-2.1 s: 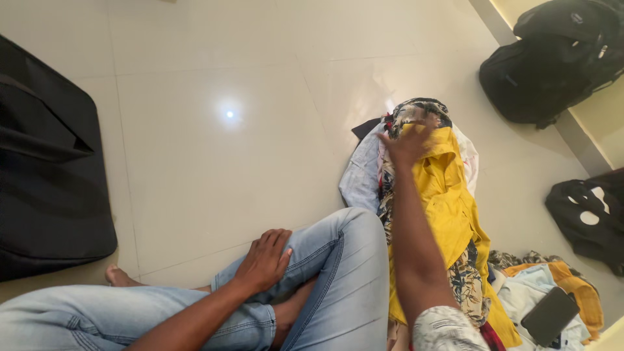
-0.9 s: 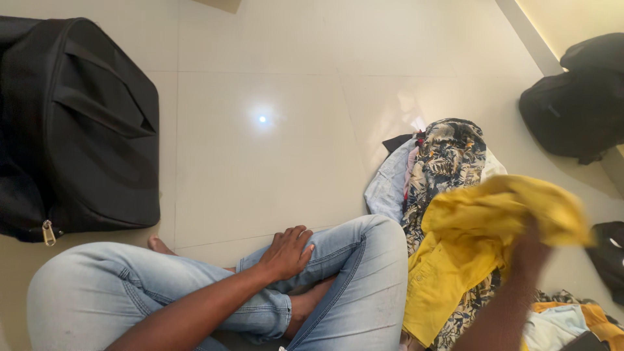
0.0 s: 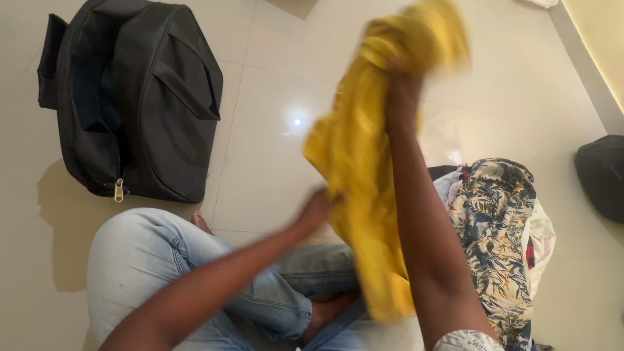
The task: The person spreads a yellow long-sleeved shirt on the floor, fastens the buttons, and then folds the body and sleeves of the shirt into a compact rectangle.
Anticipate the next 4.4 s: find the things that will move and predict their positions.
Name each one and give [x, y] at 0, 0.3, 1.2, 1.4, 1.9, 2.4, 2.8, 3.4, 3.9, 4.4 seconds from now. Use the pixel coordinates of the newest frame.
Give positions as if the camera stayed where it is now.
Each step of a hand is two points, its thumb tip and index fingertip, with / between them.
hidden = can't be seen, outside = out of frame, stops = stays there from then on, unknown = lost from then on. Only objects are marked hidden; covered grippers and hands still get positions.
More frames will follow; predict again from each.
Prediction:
yellow long-sleeved shirt: [366, 156] [322, 161] [313, 134] [313, 142] [309, 146] [299, 148] [315, 147] [299, 156] [293, 179] [302, 149]
black duffel bag: [137, 102] [137, 102] [137, 102] [137, 102] [137, 102] [126, 88] [163, 91] stops
left hand: [340, 198]/[347, 194] [291, 182]/[267, 168] [288, 189]/[276, 161] [283, 189]/[271, 162] [287, 192]/[273, 170] [127, 108]/[95, 69] [279, 170]/[273, 150] [292, 164]/[274, 140] [300, 168]/[277, 163] [256, 116]/[267, 117]
right hand: [372, 98]/[388, 83] [341, 181]/[352, 167] [356, 137]/[360, 132] [340, 202]/[341, 181] [312, 187]/[332, 161] [339, 188]/[339, 178] [353, 186]/[359, 175] [300, 203]/[286, 189] [322, 171]/[332, 169] [371, 137]/[371, 130]

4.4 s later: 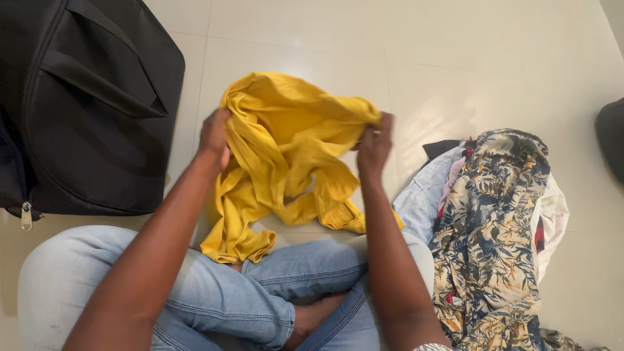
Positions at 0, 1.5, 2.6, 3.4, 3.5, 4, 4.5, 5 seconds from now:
yellow long-sleeved shirt: [288, 146] [283, 102] [283, 116] [286, 126] [287, 134] [296, 116] [292, 121] [291, 118]
left hand: [232, 111]/[246, 110] [277, 10]/outside [266, 150]/[274, 155] [278, 152]/[284, 159] [280, 159]/[284, 165] [228, 139]/[227, 131] [265, 157]/[255, 155] [274, 156]/[285, 154]
right hand: [367, 126]/[367, 117] [321, 147]/[311, 148] [290, 165]/[290, 151] [326, 161]/[332, 161] [295, 178]/[305, 174] [335, 153]/[338, 153] [306, 168]/[306, 160] [305, 155]/[299, 151]

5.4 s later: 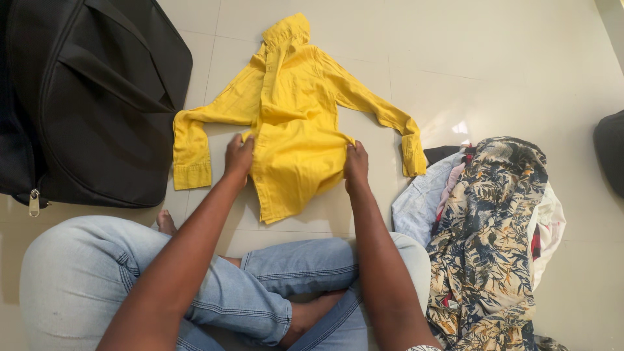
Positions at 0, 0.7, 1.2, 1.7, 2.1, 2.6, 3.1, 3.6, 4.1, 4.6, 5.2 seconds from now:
yellow long-sleeved shirt: [296, 122] [300, 124] [302, 130] [292, 129] [283, 126] [285, 127] [284, 126] [283, 125] [294, 127] [302, 135] [299, 129]
left hand: [254, 138]/[256, 140] [260, 140]/[257, 151] [269, 148]/[259, 125] [227, 103]/[206, 83] [246, 100]/[234, 78] [256, 126]/[237, 99] [254, 118]/[240, 97] [223, 71]/[222, 71] [229, 104]/[215, 113] [242, 152]/[239, 153] [270, 198]/[254, 158]
right hand: [346, 144]/[339, 145] [358, 152]/[354, 148] [323, 178]/[336, 149] [298, 201]/[317, 158] [288, 196]/[294, 172] [382, 138]/[399, 127] [351, 118]/[362, 104] [387, 101]/[402, 96] [353, 119]/[363, 105] [361, 173]/[364, 171] [311, 211]/[321, 190]

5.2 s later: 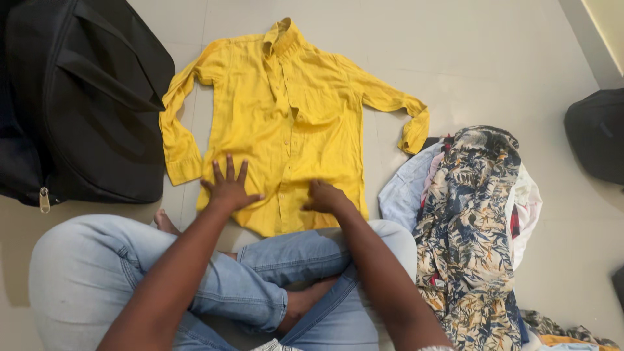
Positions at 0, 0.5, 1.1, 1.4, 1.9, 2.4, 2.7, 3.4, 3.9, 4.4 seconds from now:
yellow long-sleeved shirt: [288, 132] [287, 146] [286, 139] [286, 139] [286, 139] [288, 139] [284, 134] [268, 121] [284, 134] [279, 136]
black duffel bag: [80, 102] [80, 102] [75, 104] [51, 104] [78, 116] stops
left hand: [262, 199]/[246, 161] [208, 167]/[209, 144] [59, 136]/outside [22, 127]/outside [218, 198]/[217, 166] [225, 220]/[234, 197] [262, 131]/[256, 128] [279, 55]/[274, 50] [265, 167]/[264, 141] [253, 185]/[245, 158]
right hand: [303, 209]/[311, 190] [294, 219]/[305, 210] [299, 212]/[308, 207] [302, 207]/[311, 203] [289, 215]/[298, 209] [315, 200]/[324, 177] [282, 192]/[290, 185] [256, 196]/[264, 185] [304, 176]/[316, 169] [324, 172]/[336, 160]

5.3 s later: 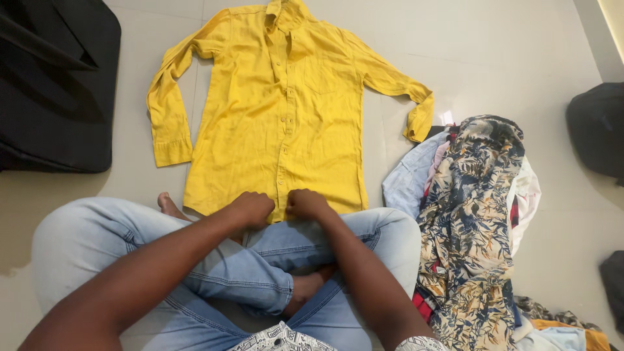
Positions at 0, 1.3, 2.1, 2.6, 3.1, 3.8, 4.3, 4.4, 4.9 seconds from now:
left hand: [264, 223]/[263, 214] [253, 217]/[252, 204] [269, 182]/[275, 177] [276, 188]/[274, 184] [275, 188]/[272, 183] [249, 192]/[228, 142] [270, 217]/[260, 157] [270, 224]/[260, 163] [254, 186]/[226, 137]
right hand: [286, 209]/[292, 205] [282, 197]/[292, 201] [279, 183]/[284, 182] [282, 184]/[283, 186] [279, 187]/[283, 189] [324, 193]/[344, 154] [304, 188]/[324, 147] [302, 194]/[323, 149] [301, 180]/[324, 143]

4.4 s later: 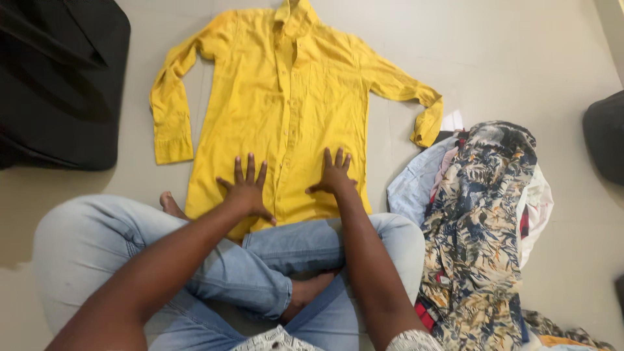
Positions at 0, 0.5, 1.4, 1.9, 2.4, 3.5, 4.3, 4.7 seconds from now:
left hand: [274, 223]/[265, 162] [259, 186]/[232, 136] [289, 81]/[282, 70] [298, 31]/[297, 28] [275, 41]/[272, 41] [245, 174]/[224, 141] [274, 174]/[274, 169] [278, 175]/[278, 171]
right hand: [307, 194]/[329, 149] [306, 179]/[329, 143] [270, 193]/[272, 159] [272, 195]/[273, 159] [269, 196]/[270, 159] [305, 185]/[322, 149] [279, 181]/[288, 170] [289, 175]/[289, 169]

